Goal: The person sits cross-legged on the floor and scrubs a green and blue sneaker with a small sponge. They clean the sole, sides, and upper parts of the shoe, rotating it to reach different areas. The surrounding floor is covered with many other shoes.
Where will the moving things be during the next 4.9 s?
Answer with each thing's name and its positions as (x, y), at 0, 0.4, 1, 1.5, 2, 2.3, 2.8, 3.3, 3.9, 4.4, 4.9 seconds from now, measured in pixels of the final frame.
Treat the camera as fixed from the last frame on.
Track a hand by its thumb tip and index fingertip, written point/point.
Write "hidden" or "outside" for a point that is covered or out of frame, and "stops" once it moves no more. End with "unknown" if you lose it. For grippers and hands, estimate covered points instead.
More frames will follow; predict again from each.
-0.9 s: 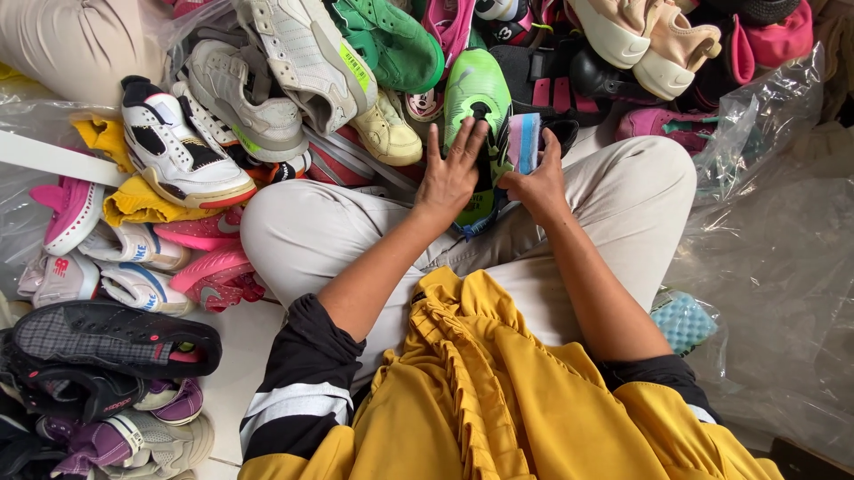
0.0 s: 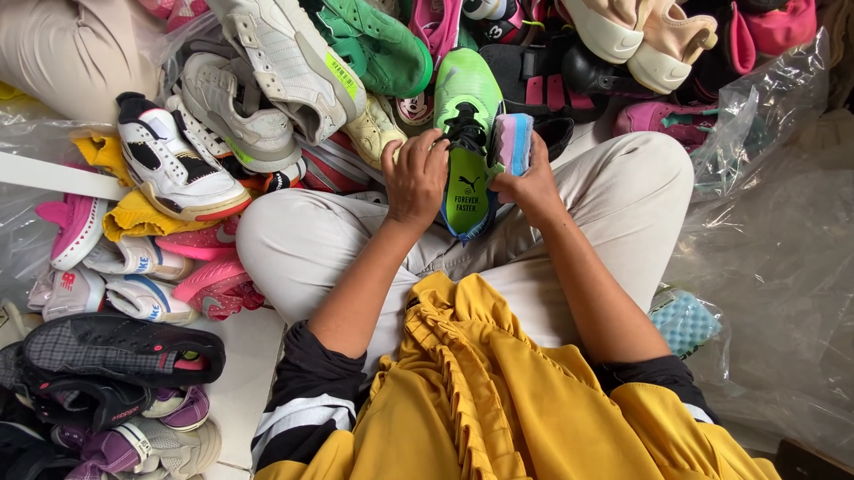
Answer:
green and blue sneaker: (467, 140) (467, 143) (465, 137) (460, 139) (469, 143) (453, 134) (460, 138) (463, 104) (461, 136) (456, 139) (463, 153)
small blue and pink sponge: (512, 144) (503, 151) (504, 152) (501, 160) (529, 85) (484, 117) (480, 106) (456, 129) (507, 84) (459, 160) (504, 99)
left hand: (446, 152)/(446, 142) (459, 155)/(451, 145) (476, 190)/(461, 177) (465, 145)/(489, 137) (465, 163)/(483, 151) (448, 153)/(472, 141) (441, 165)/(473, 151) (432, 156)/(466, 139) (492, 189)/(461, 151) (458, 205)/(454, 176) (453, 197)/(448, 174)
right hand: (491, 178)/(527, 128) (478, 186)/(512, 132) (488, 186)/(512, 131) (479, 196)/(514, 139) (518, 107)/(546, 49) (496, 149)/(485, 84) (488, 129)/(483, 74) (460, 157)/(458, 107) (498, 108)/(528, 59) (486, 180)/(454, 128) (520, 131)/(517, 71)

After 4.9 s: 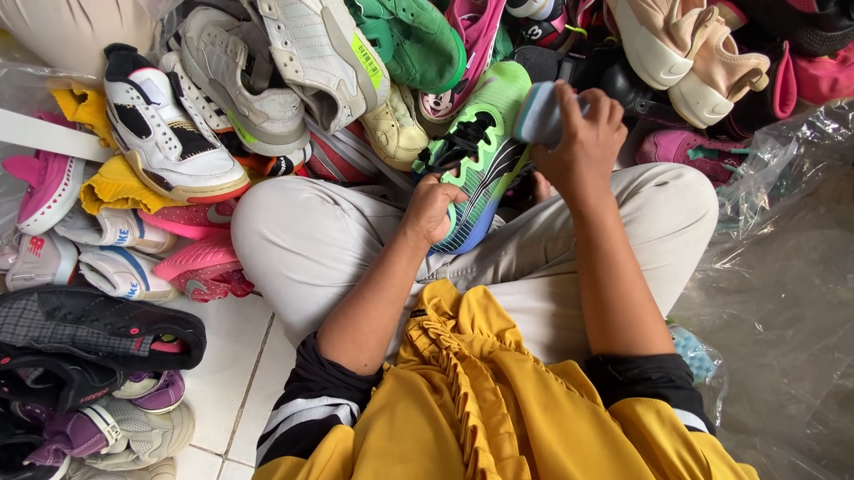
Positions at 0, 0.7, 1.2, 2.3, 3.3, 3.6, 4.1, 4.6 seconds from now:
small blue and pink sponge: (539, 113) (488, 167) (530, 92) (510, 73) (515, 93) (521, 96) (457, 256) (528, 121)
left hand: (464, 202)/(461, 177) (455, 163)/(454, 156) (455, 164)/(461, 157) (453, 160)/(457, 157) (463, 157)/(455, 147) (448, 159)/(460, 153) (447, 158)/(443, 150) (482, 183)/(456, 166)
right hand: (549, 149)/(560, 86) (497, 199)/(504, 142) (521, 122)/(560, 63) (492, 101)/(526, 44) (514, 129)/(531, 69) (505, 125)/(549, 68) (464, 285)/(461, 230) (517, 148)/(553, 104)

